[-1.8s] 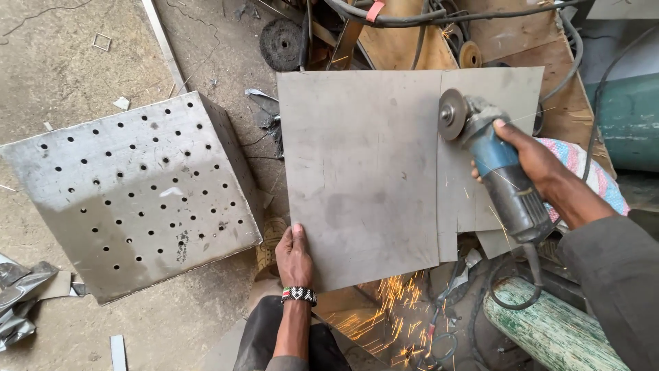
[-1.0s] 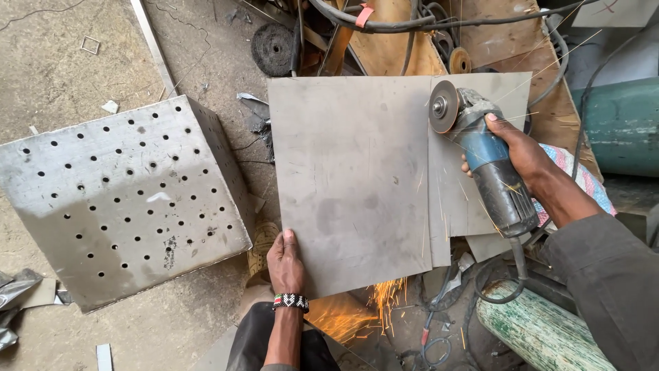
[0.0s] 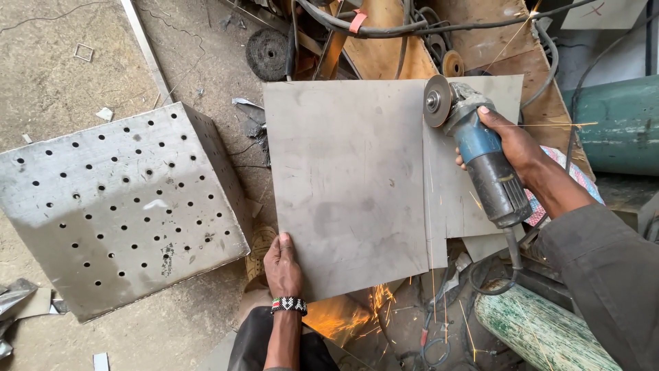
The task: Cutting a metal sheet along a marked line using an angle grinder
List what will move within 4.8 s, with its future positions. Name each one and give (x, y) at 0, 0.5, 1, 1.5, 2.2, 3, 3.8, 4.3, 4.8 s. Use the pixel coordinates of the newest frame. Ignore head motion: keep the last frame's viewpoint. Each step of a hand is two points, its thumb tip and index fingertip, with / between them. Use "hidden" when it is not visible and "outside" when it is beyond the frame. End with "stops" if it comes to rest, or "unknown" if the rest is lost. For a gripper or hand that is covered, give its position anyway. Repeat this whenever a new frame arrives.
blue and black angle grinder: (481, 151) (481, 136) (481, 138) (477, 145) (476, 127) (472, 138) (484, 178) (449, 223) (436, 210)
rectangular metal sheet with one white side: (348, 185) (347, 183) (347, 184) (347, 184) (343, 184) (335, 187) (319, 220) (285, 260) (277, 260)
left hand: (285, 232)/(298, 239) (280, 233)/(297, 240) (279, 232)/(295, 237) (279, 231)/(294, 233) (279, 230)/(293, 239) (272, 234)/(283, 236) (239, 272)/(253, 274) (197, 319)/(214, 315) (191, 324)/(211, 328)
right hand: (477, 106)/(469, 131) (484, 92)/(459, 126) (481, 94)/(457, 126) (477, 102)/(456, 130) (476, 84)/(457, 110) (467, 95)/(458, 119) (493, 129)/(453, 156) (452, 179)/(429, 190) (443, 167)/(414, 185)

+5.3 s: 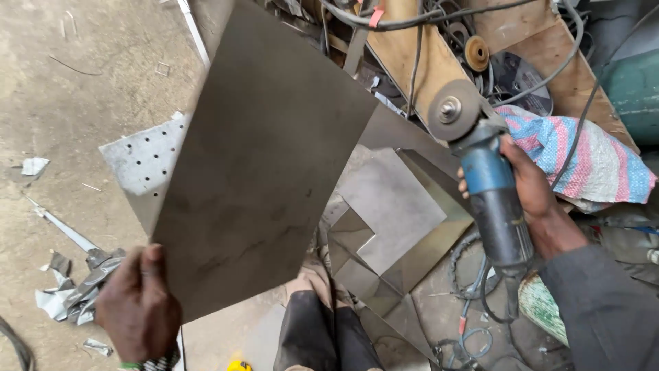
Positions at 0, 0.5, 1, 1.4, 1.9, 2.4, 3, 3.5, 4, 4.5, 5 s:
blue and black angle grinder: (489, 180) (511, 220) (495, 216) (483, 225) (456, 194) (414, 168) (323, 110) (295, 82) (301, 91) (307, 109) (319, 127)
rectangular metal sheet with one white side: (257, 165) (253, 240) (273, 231) (207, 178) (189, 165) (216, 163) (209, 164) stops
left hand: (153, 247)/(166, 268) (160, 296)/(177, 283) (251, 269)/(260, 264) (154, 241)/(160, 245) (151, 254)/(181, 211) (226, 249)/(238, 217) (212, 246)/(217, 209) (208, 245)/(216, 202) stops
right hand: (505, 136)/(462, 159) (526, 181)/(485, 187) (515, 181)/(475, 183) (493, 190)/(462, 198) (467, 166)/(436, 167) (415, 143)/(401, 128) (300, 101)/(314, 66) (275, 80)/(281, 39) (283, 92)/(291, 52) (292, 111)/(299, 72) (304, 129)/(314, 90)

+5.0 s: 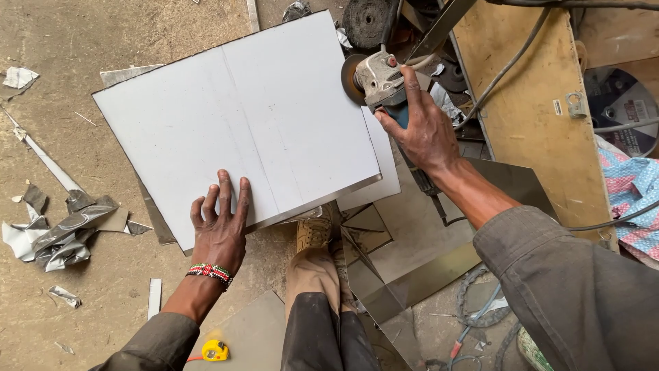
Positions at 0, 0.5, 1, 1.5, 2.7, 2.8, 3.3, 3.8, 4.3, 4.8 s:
blue and black angle grinder: (398, 115) (407, 141) (416, 167) (425, 190) (447, 238) (452, 240) (456, 200) (439, 155) (395, 77) (405, 136)
left hand: (219, 236)/(244, 184) (232, 237)/(245, 184) (232, 237)/(246, 183) (233, 236)/(249, 184) (237, 235)/(248, 184) (249, 236)/(248, 182) (224, 221)/(233, 229) (198, 214)/(193, 213) stops
right hand: (378, 114)/(407, 65) (384, 141)/(410, 92) (392, 164)/(417, 117) (405, 189)/(428, 146) (425, 241)/(448, 199) (428, 238)/(453, 195) (434, 197)/(465, 149) (437, 116)/(424, 122) (386, 35)/(382, 59) (393, 91)/(387, 105)

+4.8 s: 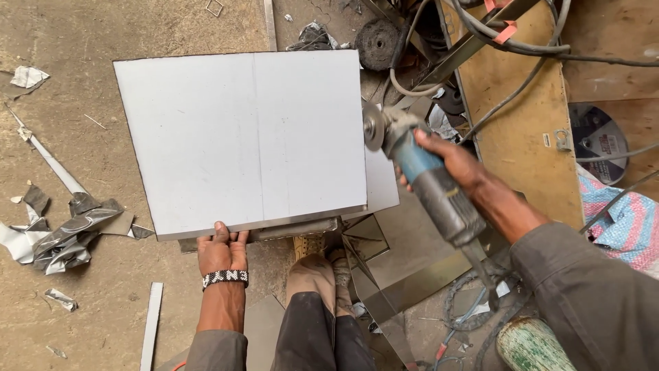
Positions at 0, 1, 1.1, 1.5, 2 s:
blue and black angle grinder: (422, 170) (478, 239) (476, 223) (426, 133) (391, 79)
rectangular metal sheet with one white side: (249, 141) (273, 144) (273, 153) stops
left hand: (218, 227)/(211, 225) (163, 119)/(179, 125) (174, 110)/(187, 123) (211, 122)/(198, 126) (207, 122)/(195, 130)
right hand: (416, 132)/(405, 139) (487, 213)/(463, 207) (484, 200)/(464, 186) (419, 107)/(427, 83) (370, 68)/(397, 21)

